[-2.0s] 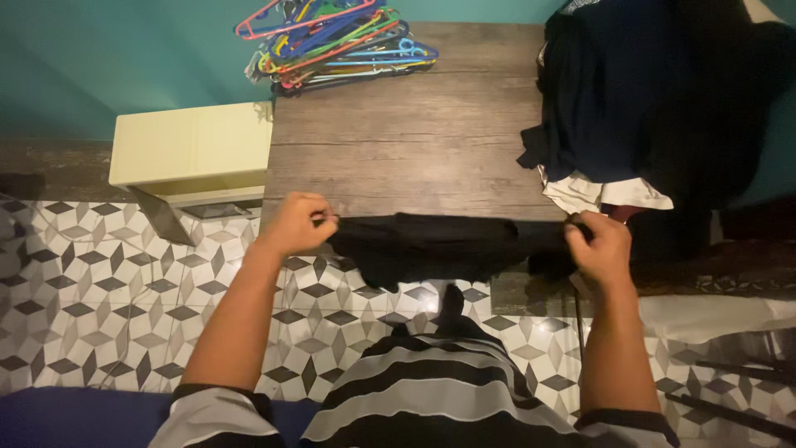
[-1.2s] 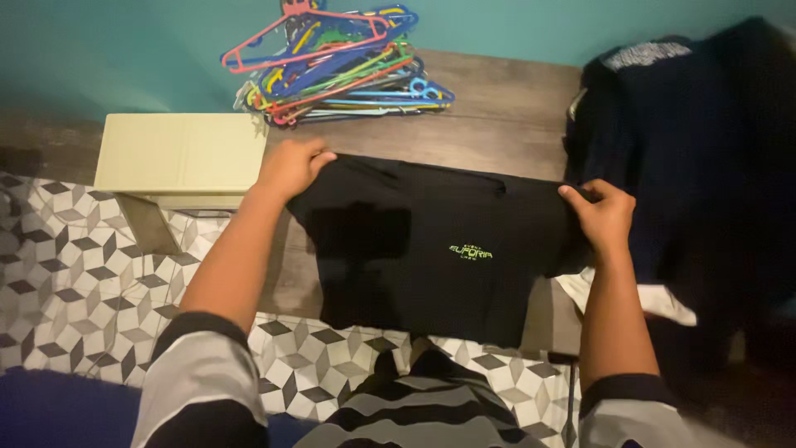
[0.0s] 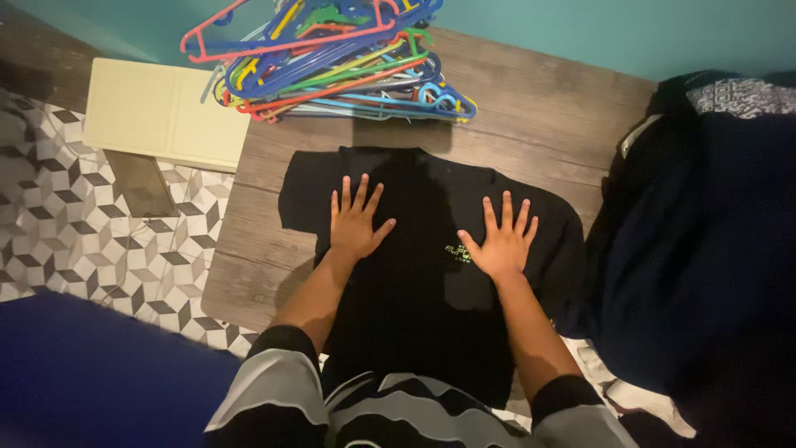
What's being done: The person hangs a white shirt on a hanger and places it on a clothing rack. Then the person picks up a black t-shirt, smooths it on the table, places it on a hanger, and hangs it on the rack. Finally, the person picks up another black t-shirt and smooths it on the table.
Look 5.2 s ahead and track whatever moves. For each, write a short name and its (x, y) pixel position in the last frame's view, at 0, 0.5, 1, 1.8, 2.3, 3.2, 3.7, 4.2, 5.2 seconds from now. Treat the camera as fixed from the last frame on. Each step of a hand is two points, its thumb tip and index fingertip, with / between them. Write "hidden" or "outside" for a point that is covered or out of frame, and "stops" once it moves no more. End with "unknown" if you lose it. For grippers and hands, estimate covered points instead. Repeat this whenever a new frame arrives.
black t-shirt with green logo: (425, 268) (415, 250) (411, 230) stops
blue plastic hanger: (308, 34) (308, 34) (308, 34) outside outside (335, 19) (416, 103) (472, 191) (463, 213)
pink plastic hanger: (289, 27) (289, 27) (289, 27) outside outside (316, 14) (370, 90) (326, 19) (298, 69)
left hand: (392, 221)/(379, 184) (397, 208)/(386, 170) (334, 164)/(322, 137) (331, 164)/(322, 138) (331, 162)/(322, 138) (324, 106)/(291, 47) (329, 134)/(312, 80) (322, 77)/(295, 30) (403, 228)/(409, 191)
right hand: (461, 232)/(487, 197) (465, 222)/(493, 189) (494, 201)/(516, 174) (395, 2)/outside outside (416, 36)/(427, 35) (474, 100)/(484, 110) (508, 197)/(519, 201) (446, 244)/(465, 179)

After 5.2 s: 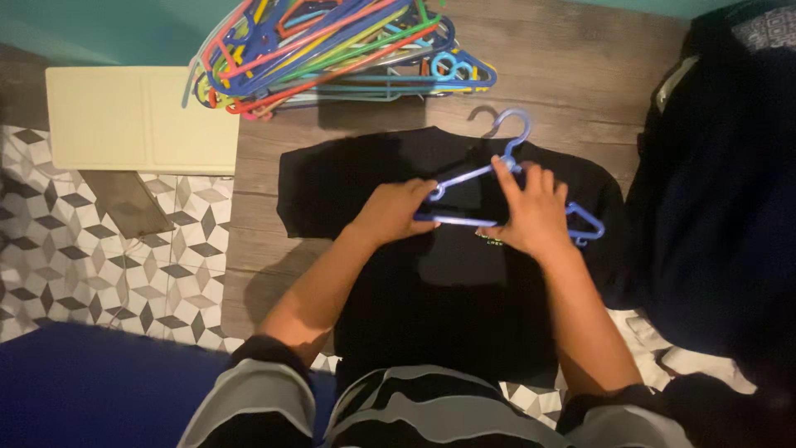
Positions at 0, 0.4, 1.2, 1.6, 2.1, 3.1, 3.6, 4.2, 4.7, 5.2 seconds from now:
black t-shirt with green logo: (448, 261) (452, 272) (453, 289) (453, 294) (449, 293) (444, 284) (445, 286) (447, 293) (442, 289) (442, 288)
blue plastic hanger: (507, 202) (555, 172) (450, 188) (445, 188) (429, 180) (417, 164) (416, 165) (444, 175) (451, 170) (457, 165)
left hand: (435, 227)/(434, 184) (412, 164)/(424, 155) (410, 170)/(408, 152) (427, 176)/(423, 167) (417, 168)/(411, 154) (400, 150)/(391, 150) (400, 150)/(388, 152) (439, 166)/(438, 152) (402, 162)/(402, 154) (355, 193)/(351, 187)
right hand: (486, 235)/(499, 159) (532, 207)/(554, 129) (472, 178)/(451, 154) (453, 187)/(446, 166) (496, 202)/(510, 193) (524, 199)/(522, 191) (520, 218)/(513, 209) (487, 192)/(487, 182) (473, 178)/(476, 167) (537, 203)/(538, 190)

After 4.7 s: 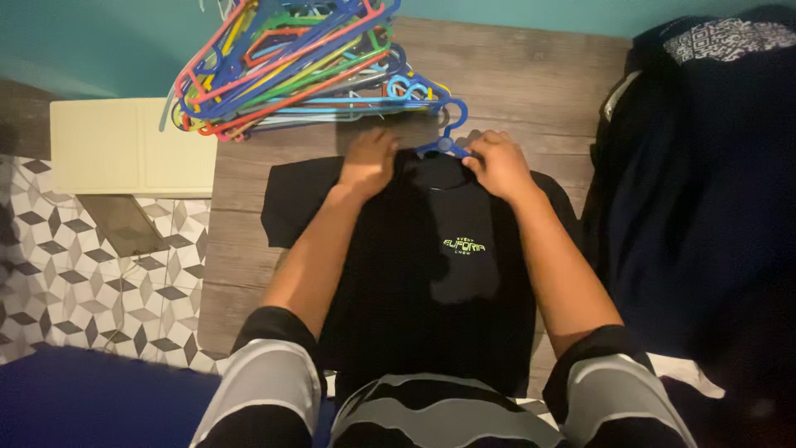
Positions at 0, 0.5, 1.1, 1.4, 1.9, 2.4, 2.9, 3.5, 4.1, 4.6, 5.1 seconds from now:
black t-shirt with green logo: (429, 268) (431, 268) (440, 253) (435, 255) (448, 312) outside outside outside outside (531, 441) outside
blue plastic hanger: (444, 154) (450, 150) (456, 135) (459, 143) (498, 210) (525, 398) outside outside outside (638, 441) outside
left hand: (395, 145)/(395, 137) (349, 176)/(346, 170) (403, 146)/(394, 142) (388, 150)/(381, 147) (391, 212)/(388, 197) (393, 388)/(392, 361) outside outside (409, 406)/(389, 375) (370, 346)/(381, 329) (362, 320)/(362, 303)
right hand: (464, 161)/(467, 150) (530, 187)/(531, 175) (499, 152)/(506, 145) (511, 165)/(523, 154) (563, 243)/(587, 229) (605, 437)/(629, 432) outside outside outside outside outside

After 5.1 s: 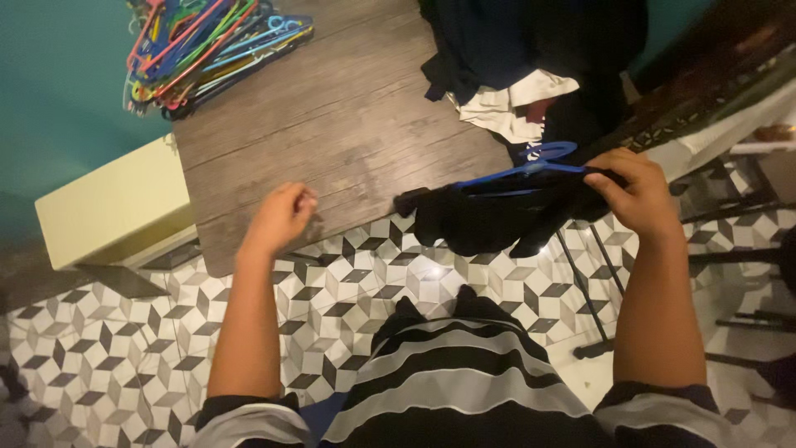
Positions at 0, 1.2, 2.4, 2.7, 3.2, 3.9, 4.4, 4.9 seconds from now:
black t-shirt with green logo: (504, 214) (696, 291) (686, 259) (694, 254) (751, 244) outside (786, 223) (774, 225)
blue plastic hanger: (532, 173) (792, 278) outside outside outside outside outside outside
left hand: (311, 203)/(310, 200) (625, 267)/(619, 251) (658, 229)/(648, 221) (684, 218)/(670, 210) (745, 197)/(728, 192) (768, 188)/(754, 177) (748, 184)/(735, 171) (744, 183)/(729, 175)
right hand: (587, 177)/(590, 164) (737, 253)/(742, 243) (704, 221)/(746, 200) (705, 210)/(740, 186) (765, 187)/outside (762, 173)/outside (756, 175)/outside (742, 172)/(793, 135)

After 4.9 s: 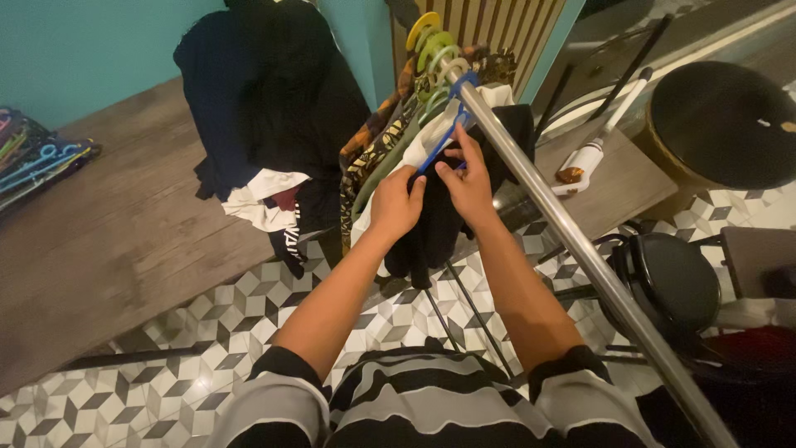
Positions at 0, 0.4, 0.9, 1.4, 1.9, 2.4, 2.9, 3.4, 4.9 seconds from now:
black t-shirt with green logo: (445, 209) (443, 209) (438, 205) (472, 197) stops
blue plastic hanger: (453, 132) (451, 135) (447, 129) (478, 151) stops
left hand: (423, 178)/(418, 175) (424, 179)/(418, 178) (414, 174)/(403, 161) (436, 69)/(422, 75) (432, 69)/(417, 78) (425, 204)/(414, 200) (418, 204)/(388, 169) (395, 188)/(387, 179) (388, 252)/(381, 234)
right hand: (439, 168)/(458, 125) (438, 168)/(456, 127) (446, 172)/(463, 132) (440, 203)/(442, 177) (436, 218)/(436, 198) (450, 230)/(447, 214) (449, 231)/(447, 211) (441, 220)/(438, 197) (393, 254)/(387, 230)

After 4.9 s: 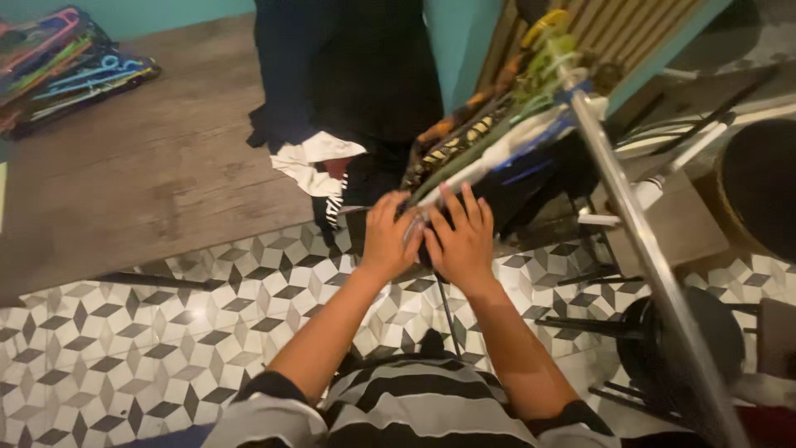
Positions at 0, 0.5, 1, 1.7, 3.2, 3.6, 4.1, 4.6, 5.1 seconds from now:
plain black t-shirt: (373, 77) (373, 77) (373, 77) (373, 77) (298, 153) (263, 190) (239, 178) (248, 170) (264, 187)
left hand: (420, 225)/(418, 206) (300, 268)/(304, 255) (213, 295)/(221, 288) (183, 271)/(189, 267) (215, 164)/(211, 160) (226, 189)/(213, 181) (208, 138)/(228, 150) (171, 136)/(178, 136) (161, 162)/(179, 166)
right hand: (425, 230)/(427, 204) (317, 287)/(316, 270) (239, 299)/(239, 283) (221, 200)/(220, 189) (322, 110)/(349, 79) (280, 159)/(280, 137) (238, 158)/(245, 129) (322, 110)/(326, 108) (332, 126)/(335, 105)

